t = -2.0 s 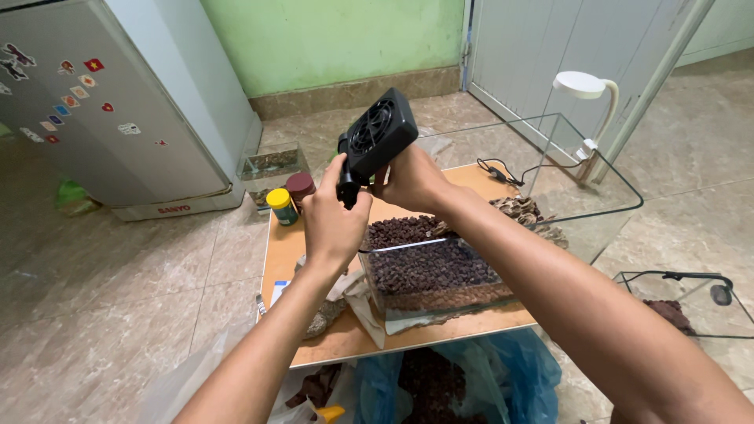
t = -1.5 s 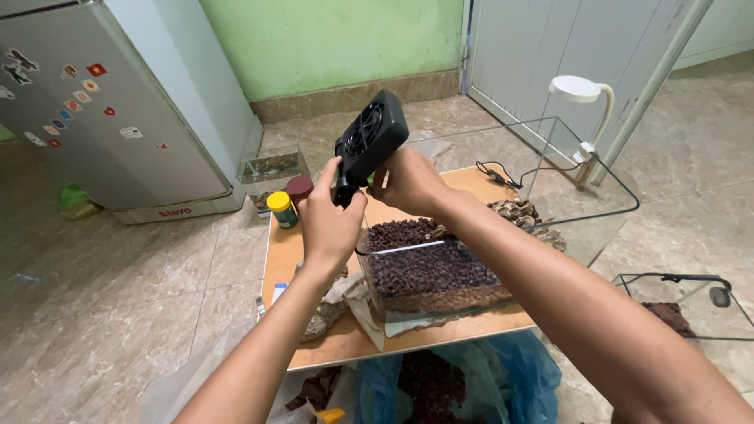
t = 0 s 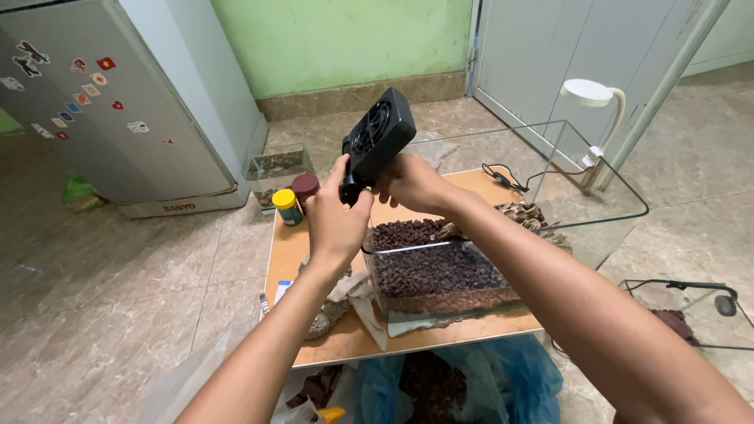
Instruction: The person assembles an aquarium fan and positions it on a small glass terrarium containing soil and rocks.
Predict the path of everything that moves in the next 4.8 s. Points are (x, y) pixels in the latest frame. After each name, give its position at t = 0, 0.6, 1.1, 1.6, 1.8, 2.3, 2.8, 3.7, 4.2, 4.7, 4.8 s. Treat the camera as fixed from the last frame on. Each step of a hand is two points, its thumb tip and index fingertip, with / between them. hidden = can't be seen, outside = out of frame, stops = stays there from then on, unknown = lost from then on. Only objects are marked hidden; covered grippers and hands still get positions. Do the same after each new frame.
right hand: (382, 185)/(376, 197) (378, 185)/(376, 186) (379, 186)/(377, 195) (385, 173)/(375, 193) (376, 176)/(374, 196) (369, 179)/(372, 182) (364, 190)/(373, 191) (364, 190)/(379, 187) (368, 185)/(378, 184) (378, 178)/(375, 190) (380, 180)/(372, 192)

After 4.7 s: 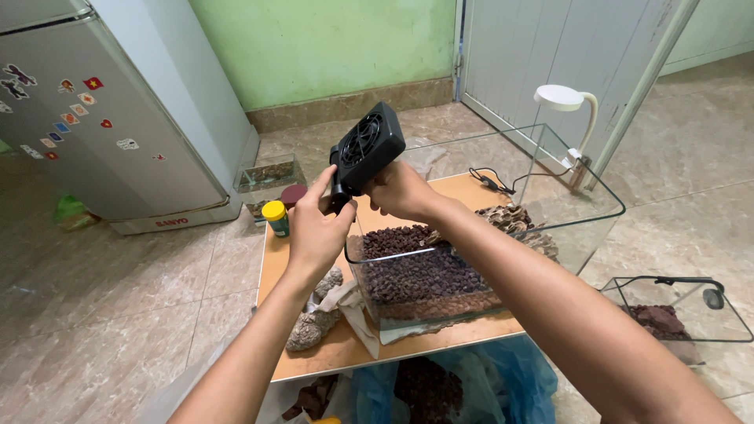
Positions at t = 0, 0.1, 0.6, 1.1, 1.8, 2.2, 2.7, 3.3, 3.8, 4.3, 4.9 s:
black clip-on aquarium fan: (365, 150) (364, 149) (363, 150) (363, 150) (364, 149) (365, 150) (375, 155) (382, 167) (364, 154) (361, 153) (367, 155)
left hand: (350, 204)/(334, 164) (350, 204)/(335, 163) (348, 205)/(333, 165) (350, 206)/(335, 165) (349, 205)/(332, 163) (350, 207)/(336, 166) (354, 207)/(338, 167) (367, 205)/(340, 208) (342, 208)/(336, 218) (351, 202)/(337, 229) (350, 204)/(344, 225)
right hand: (363, 187)/(361, 200) (365, 190)/(357, 201) (361, 191)/(360, 197) (363, 188)/(356, 195) (348, 194)/(360, 197) (368, 191)/(354, 199) (354, 193)/(359, 204) (356, 210)/(384, 211) (352, 201)/(363, 201) (376, 196)/(366, 199) (364, 186)/(361, 196)

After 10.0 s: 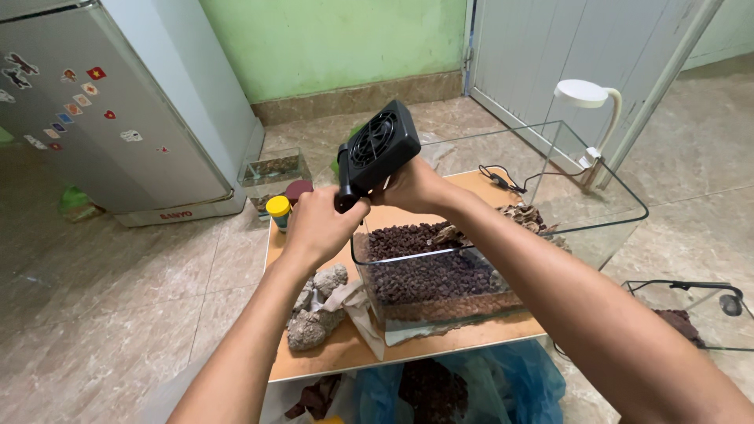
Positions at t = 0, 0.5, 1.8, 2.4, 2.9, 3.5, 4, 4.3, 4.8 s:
black clip-on aquarium fan: (376, 151) (377, 152) (378, 154) (383, 157) (389, 164) (389, 163) (386, 158) (380, 158) (381, 162)
left hand: (362, 205)/(348, 223) (362, 207)/(351, 224) (362, 207)/(350, 225) (362, 204)/(350, 221) (362, 210)/(342, 217) (370, 208)/(341, 197) (365, 200)/(351, 212) (356, 198)/(349, 219) (359, 201)/(353, 220)
right hand: (361, 188)/(361, 185) (373, 194)/(369, 197) (366, 194)/(366, 200) (385, 194)/(380, 206) (413, 204)/(421, 203) (449, 176)/(443, 177) (400, 128)/(405, 149) (392, 129)/(397, 147) (396, 134)/(399, 152)

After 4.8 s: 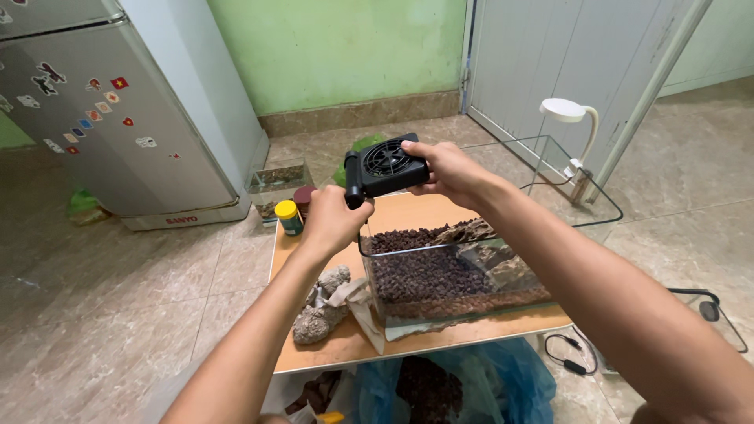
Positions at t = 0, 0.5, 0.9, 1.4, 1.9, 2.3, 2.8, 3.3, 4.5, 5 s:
black clip-on aquarium fan: (385, 168) (393, 178) (396, 180) (395, 181) (394, 170) stops
crumpled beige paper: (359, 305) (359, 305) (359, 305) (359, 305) (359, 305) (359, 305) (359, 305) (359, 305) hidden (358, 270)
left hand: (364, 204)/(358, 222) (370, 204)/(354, 222) (374, 209)/(353, 217) (372, 213)/(356, 210) (367, 211)/(359, 209) (369, 212)/(352, 211) (381, 222)/(349, 209) (387, 250)/(354, 220) (329, 274)/(335, 265) (358, 290)/(354, 236)
right hand: (400, 143)/(403, 159) (412, 159)/(416, 177) (417, 166)/(423, 188) (410, 171)/(425, 197) (410, 158)/(432, 177) (412, 156)/(429, 181) (441, 151)/(447, 172) (461, 230)/(482, 249) (483, 271)/(481, 248) (585, 181)/(583, 200)

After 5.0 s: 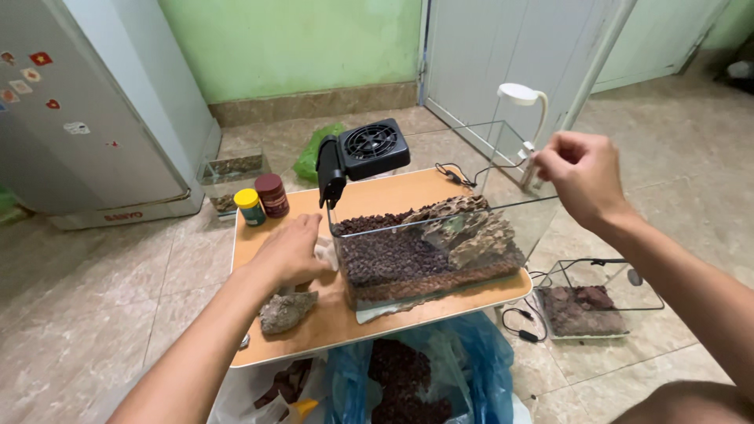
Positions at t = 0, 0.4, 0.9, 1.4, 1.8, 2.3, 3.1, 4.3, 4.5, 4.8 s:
crumpled beige paper: (326, 252) (280, 234) (287, 238) stops
left hand: (328, 270)/(321, 218) (368, 277)/(325, 215) (367, 283)/(328, 237) (381, 310)/(343, 269) (373, 316)/(341, 269) (378, 320)/(343, 273) (378, 318)/(344, 286) (383, 323)/(368, 325) (411, 354)/(400, 357) (431, 297)/(442, 323)
right hand: (537, 155)/(536, 172) (569, 192)/(562, 192) (513, 282)/(515, 245) (505, 278)/(511, 249) (505, 278)/(508, 249) (504, 275)/(504, 248) (530, 259)/(524, 257) (499, 293)/(514, 293) (440, 290)/(470, 297) (433, 292)/(458, 290)

